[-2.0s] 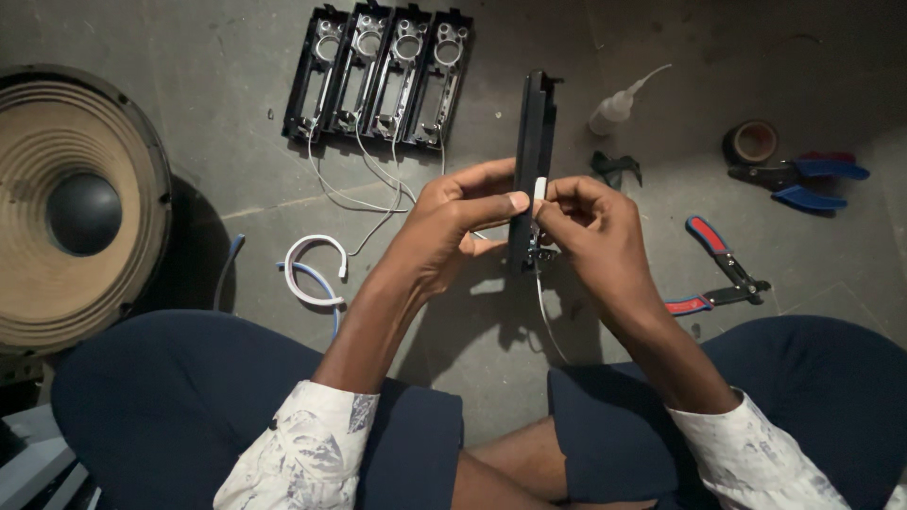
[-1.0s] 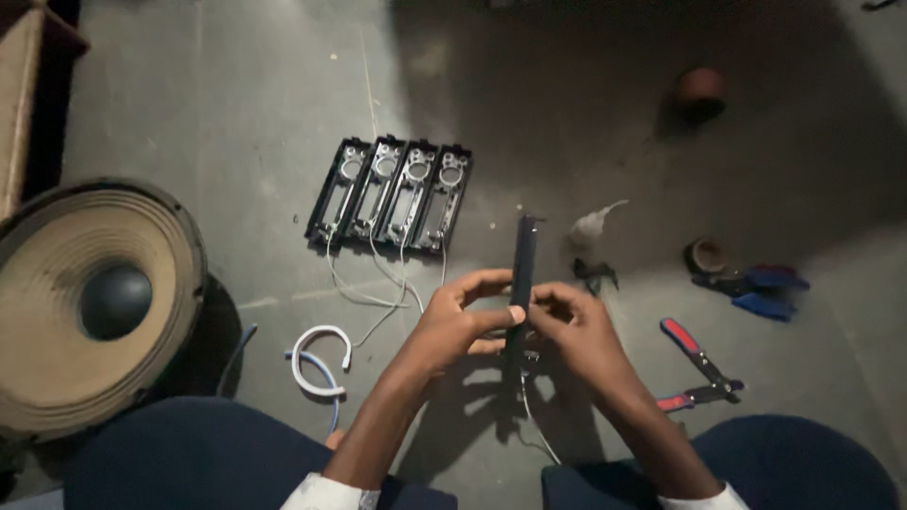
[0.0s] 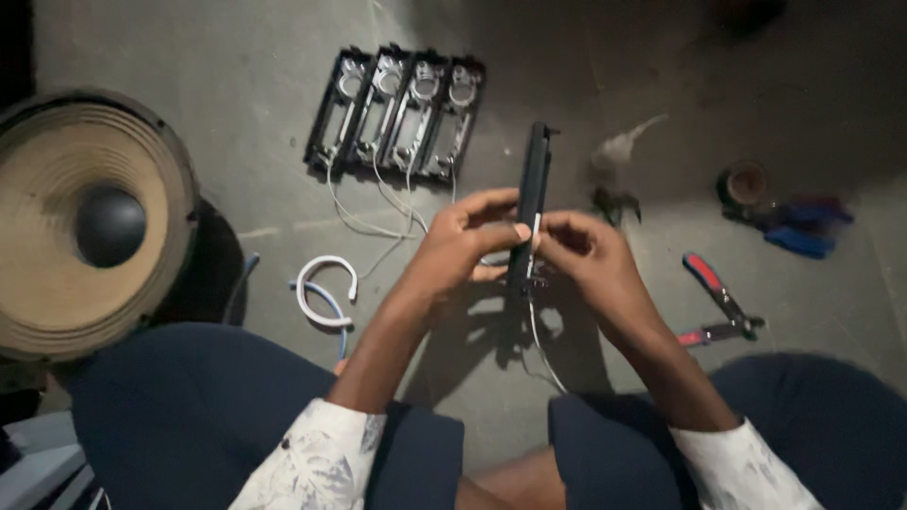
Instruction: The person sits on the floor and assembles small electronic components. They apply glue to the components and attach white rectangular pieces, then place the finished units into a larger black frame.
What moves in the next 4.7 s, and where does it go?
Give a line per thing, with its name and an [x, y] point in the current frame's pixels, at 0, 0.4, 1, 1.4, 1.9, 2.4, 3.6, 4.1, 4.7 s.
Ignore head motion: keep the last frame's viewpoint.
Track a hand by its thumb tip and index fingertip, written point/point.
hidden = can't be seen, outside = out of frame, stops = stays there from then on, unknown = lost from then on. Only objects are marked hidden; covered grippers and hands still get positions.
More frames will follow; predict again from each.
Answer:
black faceplate with white wire: [530, 213] [527, 189] [491, 134] [491, 134] [491, 134] [491, 134] [475, 144] [489, 144] outside
bunch of black faceplates: [415, 115] [415, 115] [415, 115] [415, 115] [415, 115] [424, 120] [425, 126] [437, 127] outside
black faceplate with white wire: [337, 111] [337, 111] [337, 111] [337, 111] [337, 111] [341, 106] [364, 119] [370, 124] [378, 119]
left hand: [519, 236]/[521, 202] [476, 191]/[470, 174] [419, 132]/[374, 99] [479, 142]/[423, 83] [476, 152]/[420, 75] [478, 150]/[425, 82] [451, 144]/[433, 111] [457, 133]/[442, 123] [253, 8]/[224, 3]
right hand: [540, 241]/[533, 235] [533, 215]/[538, 209] [537, 221]/[543, 202] [526, 245]/[528, 234] [524, 254]/[527, 246] stops

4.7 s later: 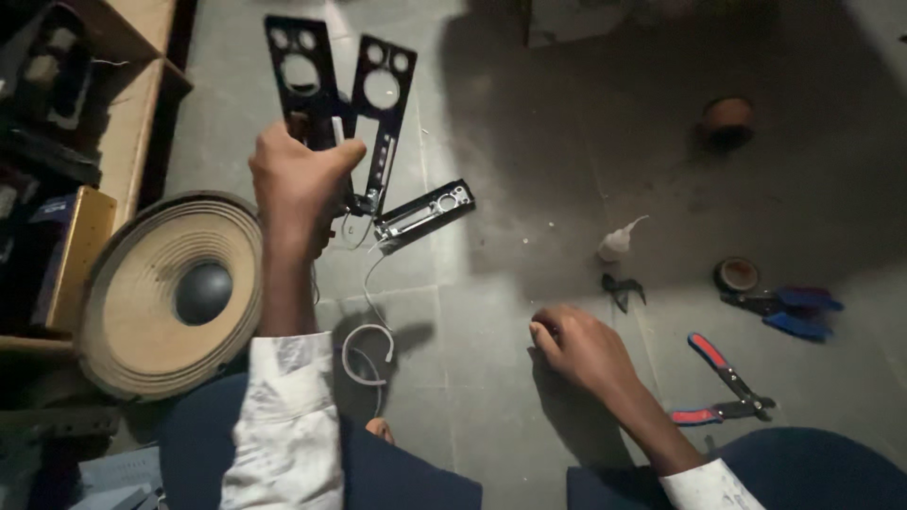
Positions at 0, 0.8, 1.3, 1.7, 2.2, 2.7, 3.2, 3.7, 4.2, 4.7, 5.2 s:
bunch of black faceplates: [317, 120] [292, 186] [312, 188] [429, 240] [442, 265] [449, 274] [437, 267] [493, 287] [506, 288] [480, 271] [482, 279]
black faceplate with white wire: [425, 215] [400, 211] [477, 197] [375, 252] [433, 282] [424, 307] [408, 318] [483, 333] [507, 343] [486, 332] [480, 342]
red-handled wire stripper: [728, 388] [728, 388] [728, 388] [728, 388] [728, 388] [728, 388] [728, 388] [728, 388] [728, 388] [716, 386] [681, 345]
left hand: [349, 145]/[330, 141] [294, 185]/[312, 180] [332, 195]/[335, 198] [438, 232]/[449, 232] [430, 221]/[470, 231] [463, 254]/[488, 252] [438, 249]/[472, 235] [474, 282]/[506, 270] [487, 288]/[516, 287] [474, 270]/[493, 264] [479, 272]/[494, 265]
right hand: [536, 328]/[540, 322] [422, 243]/[414, 193] [482, 206]/[511, 205] [415, 271]/[476, 197] [455, 284]/[536, 198] [475, 280]/[502, 216] [493, 277]/[507, 216] [592, 328]/[550, 319] [588, 340]/[555, 317] [717, 381]/[759, 379] [701, 345]/[709, 341]

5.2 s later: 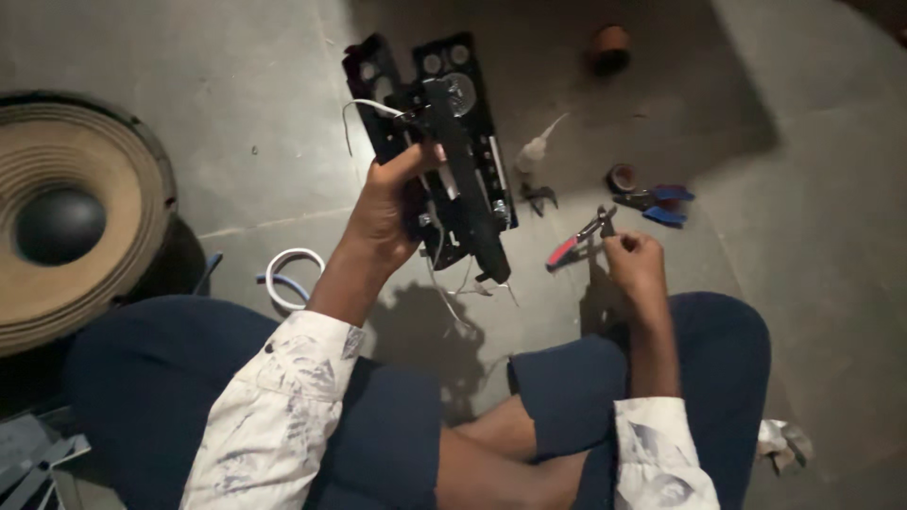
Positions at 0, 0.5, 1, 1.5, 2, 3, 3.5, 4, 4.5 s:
red-handled wire stripper: [588, 237] [665, 192] [631, 214] [615, 233] [657, 191] [744, 210] hidden hidden hidden
blue-handled pliers: [653, 203] [653, 203] [653, 203] [653, 203] [680, 193] [748, 193] [678, 188] [648, 171] [651, 157]
small red object: hidden hidden hidden hidden hidden [670, 186] [673, 182] [635, 162] [639, 153]
right hand: [603, 234]/[607, 232] [696, 206]/[670, 171] [653, 201]/[637, 176] [635, 195]/[616, 208] [638, 196]/[648, 191] [770, 148]/[751, 168] [652, 198]/[672, 168] [620, 163]/[645, 153] [617, 156]/[636, 142]

